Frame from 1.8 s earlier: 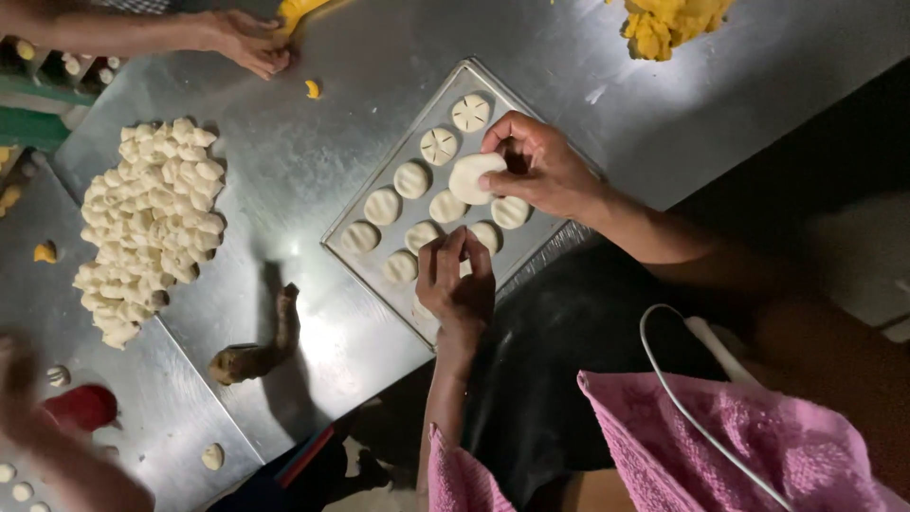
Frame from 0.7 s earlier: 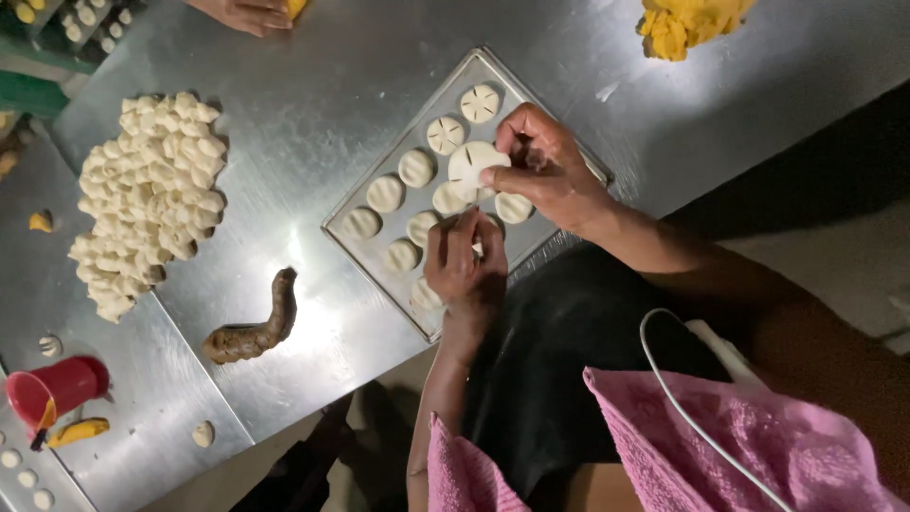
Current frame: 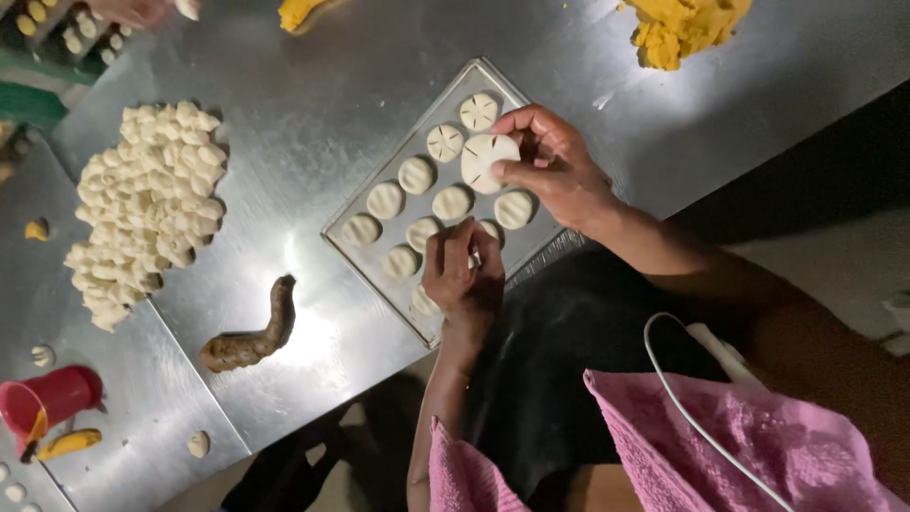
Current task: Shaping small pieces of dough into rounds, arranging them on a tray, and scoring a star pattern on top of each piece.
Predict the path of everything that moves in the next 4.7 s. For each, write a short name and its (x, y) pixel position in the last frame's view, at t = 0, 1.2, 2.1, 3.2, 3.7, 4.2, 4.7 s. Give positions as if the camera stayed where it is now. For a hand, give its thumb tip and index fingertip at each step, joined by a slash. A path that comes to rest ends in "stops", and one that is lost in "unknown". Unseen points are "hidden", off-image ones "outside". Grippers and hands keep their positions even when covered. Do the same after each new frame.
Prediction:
small metal scoring blade: hidden (446, 236) hidden (470, 210) (424, 244) (388, 271) (381, 271)
white dough round: (489, 162) (449, 164) stops
white dough round: (515, 209) (509, 218) (478, 181) (462, 183) (461, 179) (470, 212) (472, 192)
white dough round: (489, 232) (489, 232) (489, 232) (489, 232) (489, 232) (489, 232) (468, 221)
left hand: (477, 230)/(473, 221) (449, 249)/(439, 248) (470, 238)/(468, 230) (473, 226)/(469, 221) (477, 237)/(475, 231) (402, 284)/(389, 282) (391, 284)/(377, 276)
right hand: (494, 173)/(496, 137) (510, 219)/(513, 203) (481, 184)/(488, 147) (479, 188)/(491, 157) (487, 172)/(504, 150) (496, 202)/(484, 190) (474, 225)/(465, 208)

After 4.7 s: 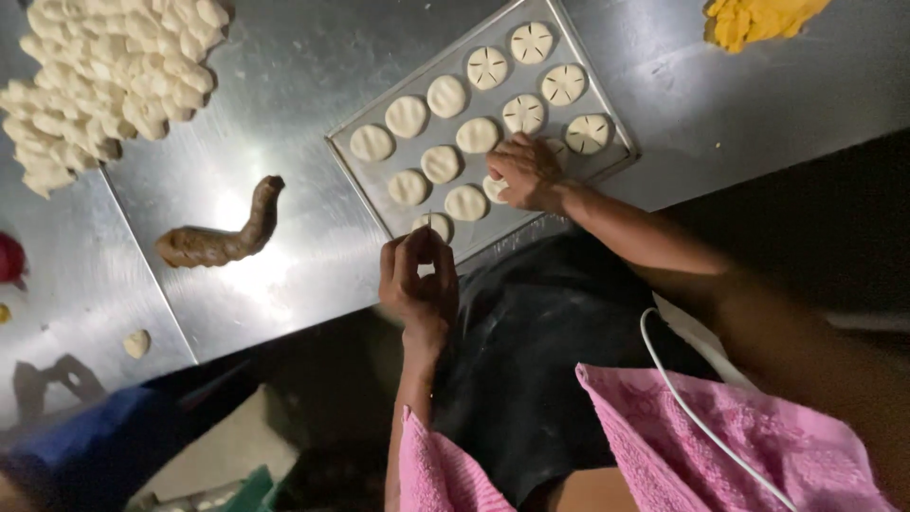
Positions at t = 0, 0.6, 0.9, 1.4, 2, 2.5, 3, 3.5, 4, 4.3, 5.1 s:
small metal scoring blade: (429, 222) (481, 173) (501, 164) (517, 165) (522, 167) (527, 168) (448, 184) (433, 195) (457, 188) (473, 183) (490, 168)
white dough round: (498, 186) (516, 133) (515, 137) (541, 123) (549, 117) (544, 120) (531, 171) stops
white dough round: (466, 203) (466, 203) (466, 203) (466, 203) (466, 203) (466, 203) (466, 203) (466, 204) (440, 171) (453, 167) (477, 151)
left hand: (435, 238)/(426, 228) (474, 187)/(470, 178) (494, 184)/(489, 174) (519, 185)/(516, 170) (518, 188)/(513, 173) (525, 178)/(522, 166) (456, 203)/(448, 191) (437, 211)/(424, 203) (459, 210)/(449, 201) (471, 200)/(466, 189) (486, 190)/(481, 181)
right hand: (504, 193)/(500, 172) (519, 141)/(528, 114) (520, 141)/(543, 115) (548, 129)/(572, 90) (553, 130)/(563, 80) (555, 127)/(575, 90) (521, 172)/(529, 148) (483, 209)/(475, 177) (487, 163)/(484, 136) (498, 159)/(511, 133) (509, 151)/(525, 115)

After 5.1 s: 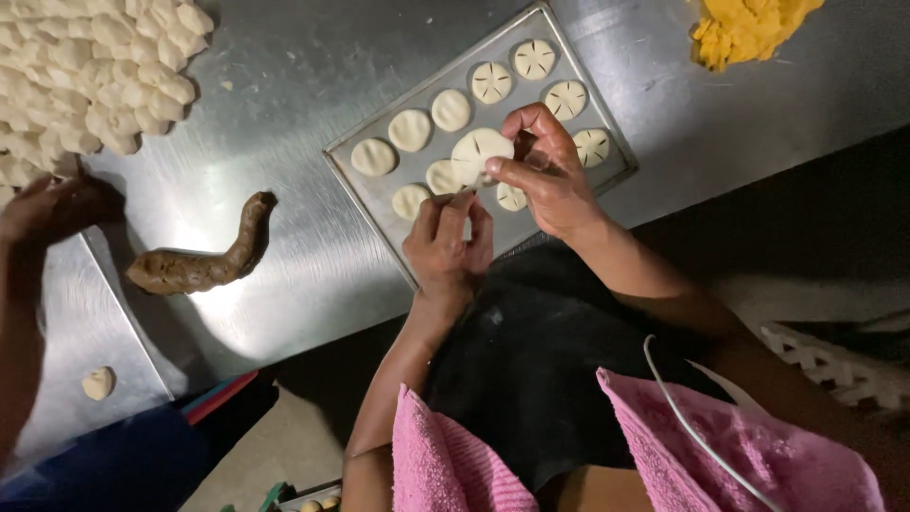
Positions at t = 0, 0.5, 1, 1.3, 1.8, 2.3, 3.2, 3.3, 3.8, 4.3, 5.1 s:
small metal scoring blade: (476, 182) (474, 189) (403, 218) (366, 233) (358, 255) (372, 242) (400, 213) (399, 212) (396, 205) (398, 207) (336, 257)
white dough round: (481, 156) (491, 153) (486, 151) (474, 219) (461, 226) (443, 235) stops
white dough round: hidden hidden hidden hidden (423, 234) (382, 199) (379, 184) (384, 184) (382, 187) (377, 193) (381, 273)
left hand: (472, 203)/(468, 193) (474, 204)/(472, 193) (454, 222)/(453, 214) (379, 252)/(372, 245) (368, 269)/(358, 266) (392, 248)/(378, 240) (406, 234)/(398, 229) (401, 227)/(392, 221) (402, 222)/(387, 217) (402, 224)/(390, 218) (347, 272)/(341, 269)
right hand: (493, 167)/(508, 135) (502, 158)/(517, 134) (501, 149)/(514, 121) (484, 229)/(471, 215) (435, 245)/(411, 212) (405, 193)/(400, 170) (419, 172)/(413, 124) (426, 172)/(423, 138) (426, 176)/(428, 141) (422, 178)/(428, 146) (428, 209)/(400, 185)

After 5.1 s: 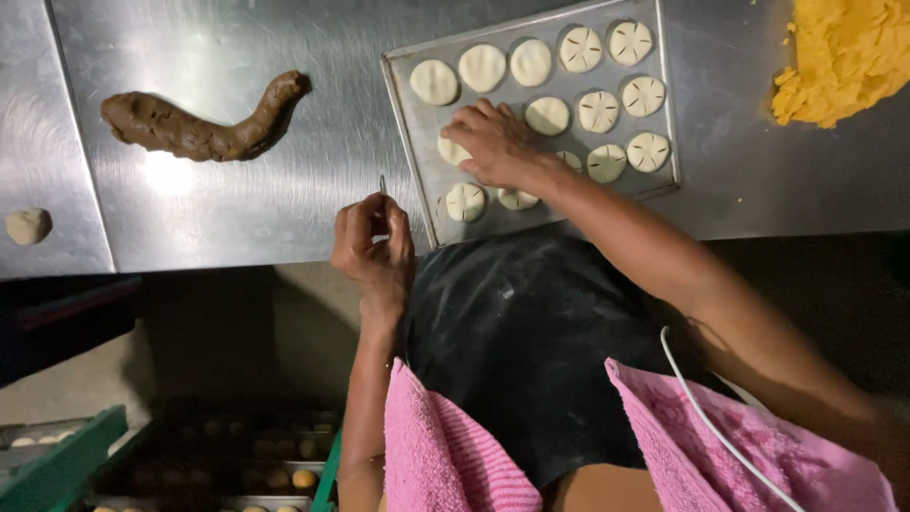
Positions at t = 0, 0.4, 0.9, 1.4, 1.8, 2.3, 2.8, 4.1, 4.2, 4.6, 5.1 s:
small metal scoring blade: (382, 185) hidden hidden hidden hidden hidden hidden (488, 170) (498, 163) stops
white dough round: (455, 148) (473, 133) (492, 131) (485, 131) (493, 122) (495, 125) (491, 112) (462, 157) stops
left hand: (387, 204)/(384, 199) (435, 190)/(427, 181) (467, 180)/(467, 170) (463, 189)/(460, 177) (467, 182)/(462, 169) (469, 186)/(469, 175) (449, 202)/(445, 191) (487, 186)/(484, 175) (494, 181)/(491, 172) (487, 177)/(485, 167) (489, 174)/(488, 163)
right hand: (463, 171)/(444, 136) (474, 136)/(476, 104) (501, 134)/(515, 108) (495, 139)/(505, 90) (502, 133)/(520, 93) (505, 134)/(520, 80) (495, 121)/(515, 99) (506, 137)/(515, 115) (509, 136)/(519, 116) (515, 135)/(523, 108) (515, 135)/(530, 107)

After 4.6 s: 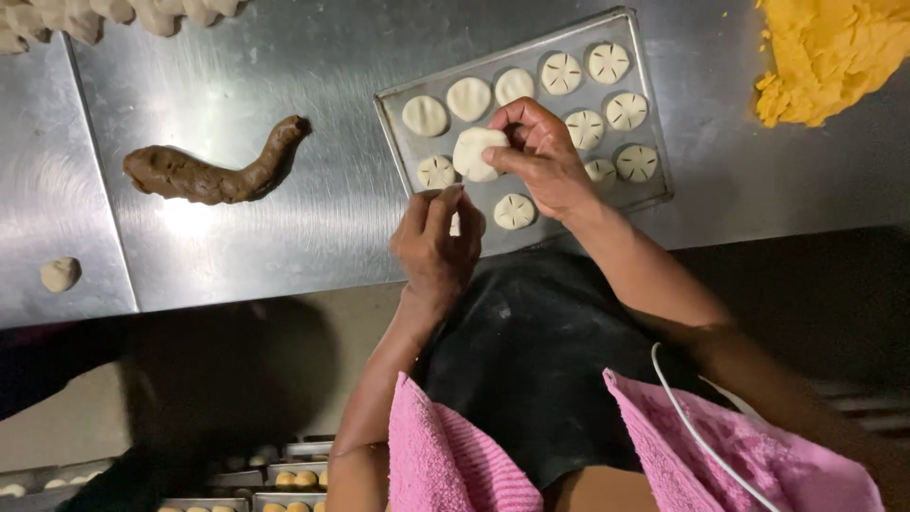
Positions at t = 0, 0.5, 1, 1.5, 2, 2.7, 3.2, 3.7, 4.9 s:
white dough round: (481, 154) (478, 150) (479, 152) (485, 146) (481, 190) stops
white dough round: hidden hidden hidden hidden hidden (493, 152) (491, 152) (493, 139) (506, 137)
left hand: (461, 195)/(457, 186) (462, 193)/(458, 183) (463, 194)/(460, 184) (465, 206)/(462, 196) (429, 219)/(424, 211) (464, 211)/(457, 197) (465, 207)/(463, 197) (461, 206)/(458, 196) (472, 208)/(469, 199)
right hand: (488, 154)/(494, 129) (488, 155)/(500, 128) (488, 158)/(501, 129) (498, 149)/(516, 133) (485, 174)/(484, 152) (494, 158)/(491, 129) (494, 156)/(494, 107) (495, 152)/(500, 113) (518, 140)/(535, 119)

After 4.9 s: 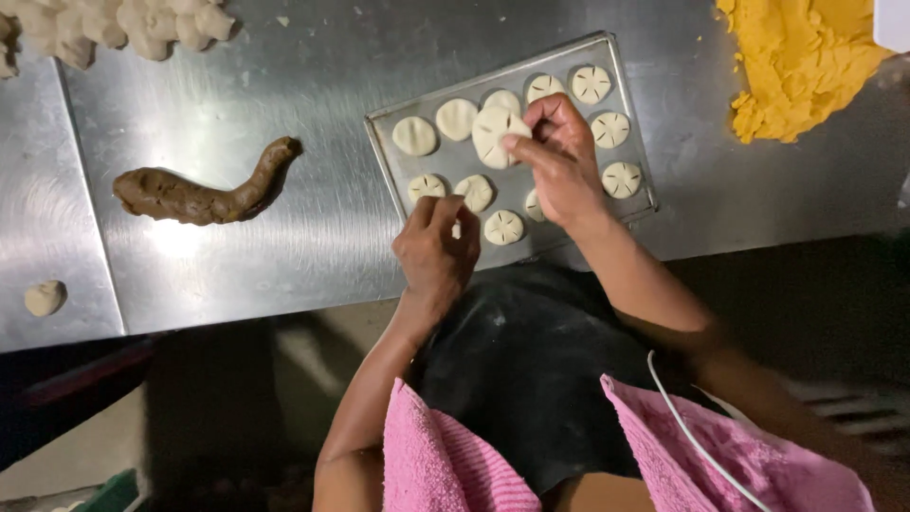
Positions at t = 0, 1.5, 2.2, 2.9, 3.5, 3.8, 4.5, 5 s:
small metal scoring blade: hidden (492, 176) (480, 185) (474, 186) (482, 178) (438, 203) (405, 219) (435, 208)
white dough round: (499, 138) hidden hidden (507, 175) stops
white dough round: (502, 104) (504, 153) (488, 163) (495, 148) (486, 148) (511, 100) (495, 114) (483, 126)
white dough round: (456, 119) (456, 119) (456, 119) (456, 119) (456, 119) (456, 119) (456, 132) (459, 168)
left hand: (467, 208)/(463, 199) (483, 197)/(486, 182) (476, 208)/(473, 193) (472, 207)/(467, 193) (478, 201)/(472, 187) (447, 229)/(441, 212) (409, 241)/(402, 233) (437, 225)/(431, 212)
right hand: (511, 141)/(528, 120) (505, 152)/(515, 130) (495, 163)/(503, 136) (505, 155)/(513, 121) (501, 159)/(522, 137) (518, 109)/(530, 83) (461, 142)/(466, 115) (469, 172)/(480, 144)

